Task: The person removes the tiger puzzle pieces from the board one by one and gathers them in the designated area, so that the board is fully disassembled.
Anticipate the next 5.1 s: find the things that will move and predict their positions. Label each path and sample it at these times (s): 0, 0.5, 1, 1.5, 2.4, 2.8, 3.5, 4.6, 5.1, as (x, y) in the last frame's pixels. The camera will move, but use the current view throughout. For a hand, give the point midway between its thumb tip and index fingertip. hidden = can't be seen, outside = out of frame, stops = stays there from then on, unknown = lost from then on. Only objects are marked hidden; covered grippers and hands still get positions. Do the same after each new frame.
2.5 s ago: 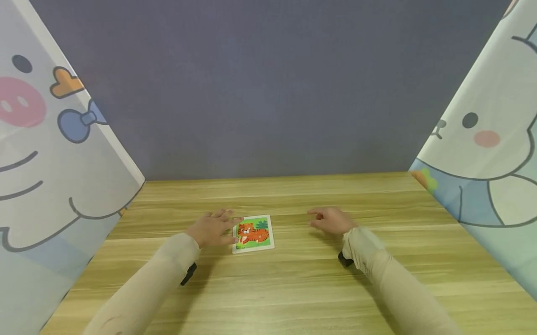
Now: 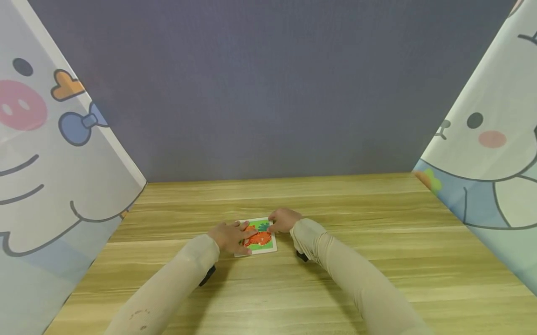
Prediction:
green puzzle piece with teal leaves: (264, 225) (264, 225) (264, 226) (264, 226) (264, 222) (269, 220) (281, 216) (295, 211) (300, 211)
right hand: (266, 230) (265, 230) (265, 229) (265, 226) (265, 222) (270, 220) (284, 216) (298, 211) (304, 211)

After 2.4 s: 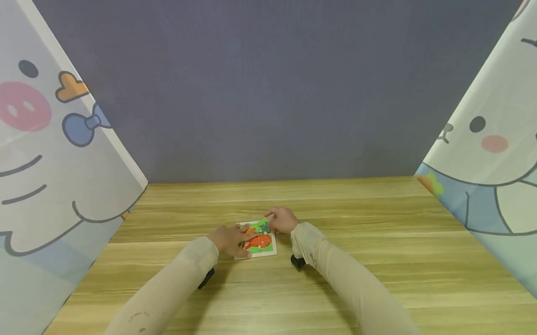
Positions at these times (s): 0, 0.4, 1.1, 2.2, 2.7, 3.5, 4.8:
green puzzle piece with teal leaves: (264, 224) (269, 222) (282, 218) (295, 214) (301, 213) (305, 217) (307, 224)
right hand: (265, 225) (270, 222) (284, 219) (298, 214) (304, 213) (309, 217) (312, 225)

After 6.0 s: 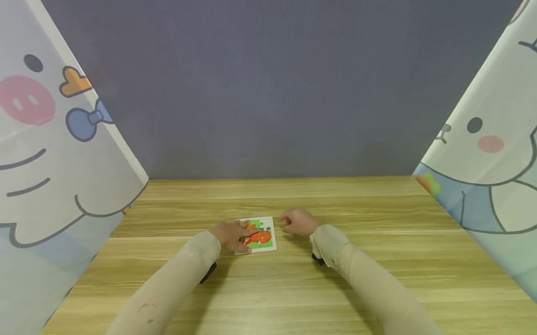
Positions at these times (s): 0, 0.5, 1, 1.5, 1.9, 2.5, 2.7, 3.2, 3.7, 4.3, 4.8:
mostly orange puzzle piece: (265, 233) (265, 233) (265, 233) (265, 233) (265, 233) (266, 233) (266, 234) (266, 233) (268, 233) (279, 231) (287, 233)
right hand: (280, 229) (269, 235) (266, 238) (266, 238) (266, 239) (266, 236) (266, 235) (265, 234) (269, 233) (281, 233) (289, 233)

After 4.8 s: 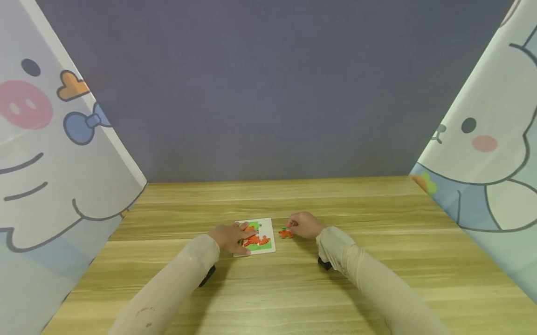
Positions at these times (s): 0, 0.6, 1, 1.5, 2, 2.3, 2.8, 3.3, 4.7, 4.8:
mostly orange puzzle piece: (285, 234) (297, 231) (305, 231) (308, 232) (308, 237) (306, 237) (306, 237) (307, 238) (302, 240) hidden
right hand: (288, 234) (300, 232) (310, 230) (314, 234) (313, 238) (311, 239) (311, 238) (307, 236) (276, 241) (274, 242)

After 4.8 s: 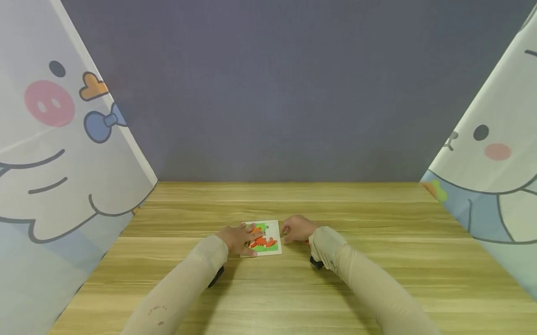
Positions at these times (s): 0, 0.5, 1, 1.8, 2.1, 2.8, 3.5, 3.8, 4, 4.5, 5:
orange and green corner puzzle piece: (272, 246) (272, 246) (272, 246) (271, 245) (271, 244) (270, 244) (273, 242) (274, 243) (277, 243) (283, 243) (284, 243)
right hand: (282, 244) (274, 250) (271, 250) (270, 243) (269, 242) (269, 241) (272, 239) (273, 240) (275, 239) (281, 240) (282, 240)

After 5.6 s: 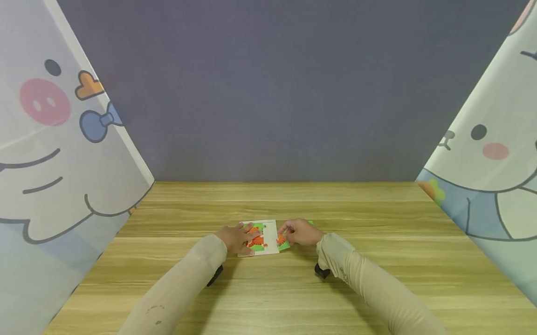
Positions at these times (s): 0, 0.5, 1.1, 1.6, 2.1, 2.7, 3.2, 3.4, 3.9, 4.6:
orange and green corner puzzle piece: (284, 243) (287, 245) (293, 245) (299, 246) (308, 247) (314, 248) (318, 253) (318, 254) stops
right hand: (282, 240) (286, 240) (292, 241) (299, 243) (308, 244) (313, 245) (319, 251) (320, 252) (317, 254) (316, 256)

